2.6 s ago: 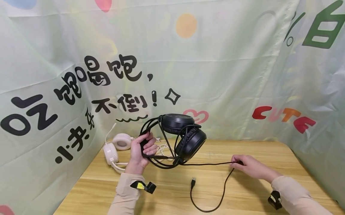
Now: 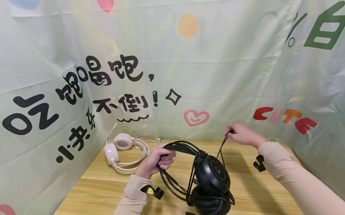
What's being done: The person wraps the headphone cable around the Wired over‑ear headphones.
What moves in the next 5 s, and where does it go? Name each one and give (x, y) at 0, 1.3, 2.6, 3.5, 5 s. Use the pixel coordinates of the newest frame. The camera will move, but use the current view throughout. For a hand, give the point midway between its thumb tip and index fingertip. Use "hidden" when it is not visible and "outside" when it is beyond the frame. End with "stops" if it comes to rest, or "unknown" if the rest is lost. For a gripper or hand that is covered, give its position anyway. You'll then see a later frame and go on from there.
black wired over-ear headphones: (204, 178) (205, 180) (196, 169) (189, 157) (182, 147)
left hand: (176, 154) (180, 156) (178, 151) (169, 145) (162, 141)
right hand: (229, 135) (220, 125) (216, 118) (211, 120) (194, 142)

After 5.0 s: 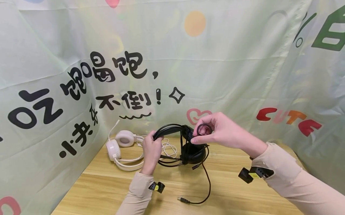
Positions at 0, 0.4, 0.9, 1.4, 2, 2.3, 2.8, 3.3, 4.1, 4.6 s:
black wired over-ear headphones: (185, 146) (183, 144) (181, 140) (178, 137) (177, 136) stops
left hand: (165, 139) (162, 138) (160, 135) (156, 134) (153, 133) (152, 134) stops
right hand: (198, 141) (191, 148) (185, 163) (183, 173) (182, 187) (181, 189) (191, 192) (204, 185) (203, 175) (205, 175)

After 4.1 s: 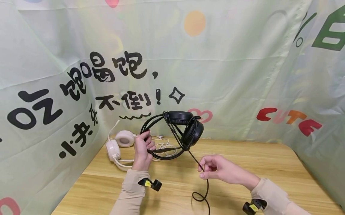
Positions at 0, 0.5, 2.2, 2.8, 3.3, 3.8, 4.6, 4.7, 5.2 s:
black wired over-ear headphones: (177, 134) (177, 133) (189, 155) (194, 167) (195, 172) (196, 176) (198, 179) (198, 179) (195, 170)
left hand: (149, 135) (150, 135) (160, 140) (163, 145) (167, 147) (170, 149) (176, 152) (177, 152) (178, 148)

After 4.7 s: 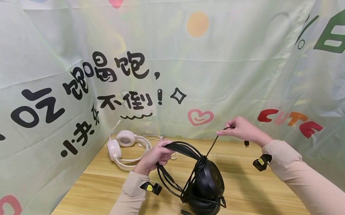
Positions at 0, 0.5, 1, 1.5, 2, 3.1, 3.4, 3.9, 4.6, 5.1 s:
black wired over-ear headphones: (199, 179) (197, 170) (192, 159) (189, 151) (188, 148) (191, 149) (191, 150) (192, 150) (194, 151) (196, 151)
left hand: (178, 152) (180, 149) (173, 143) (168, 139) (166, 138) (169, 140) (170, 141) (170, 141) (173, 142) (174, 142)
right hand: (229, 133) (217, 128) (206, 134) (199, 143) (196, 161) (188, 175) (189, 173) (193, 171) stops

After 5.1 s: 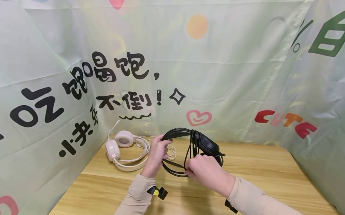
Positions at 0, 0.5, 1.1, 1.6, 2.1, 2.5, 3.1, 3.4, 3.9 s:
black wired over-ear headphones: (195, 151) (195, 153) (195, 153) (197, 156) (206, 160) (214, 160) (225, 160) (231, 161) (234, 158)
left hand: (174, 142) (175, 143) (174, 143) (177, 143) (186, 145) (193, 144) (208, 141) (215, 140) (212, 137)
right hand: (193, 173) (193, 164) (200, 162) (201, 151) (204, 140) (213, 140) (230, 143) (237, 144) (249, 145)

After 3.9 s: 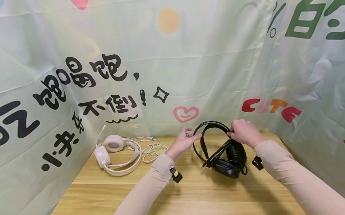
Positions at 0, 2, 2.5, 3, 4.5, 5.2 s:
black wired over-ear headphones: (223, 151) hidden (241, 154) stops
left hand: (200, 132) (171, 150) (164, 149) (156, 147) (140, 159) (139, 160)

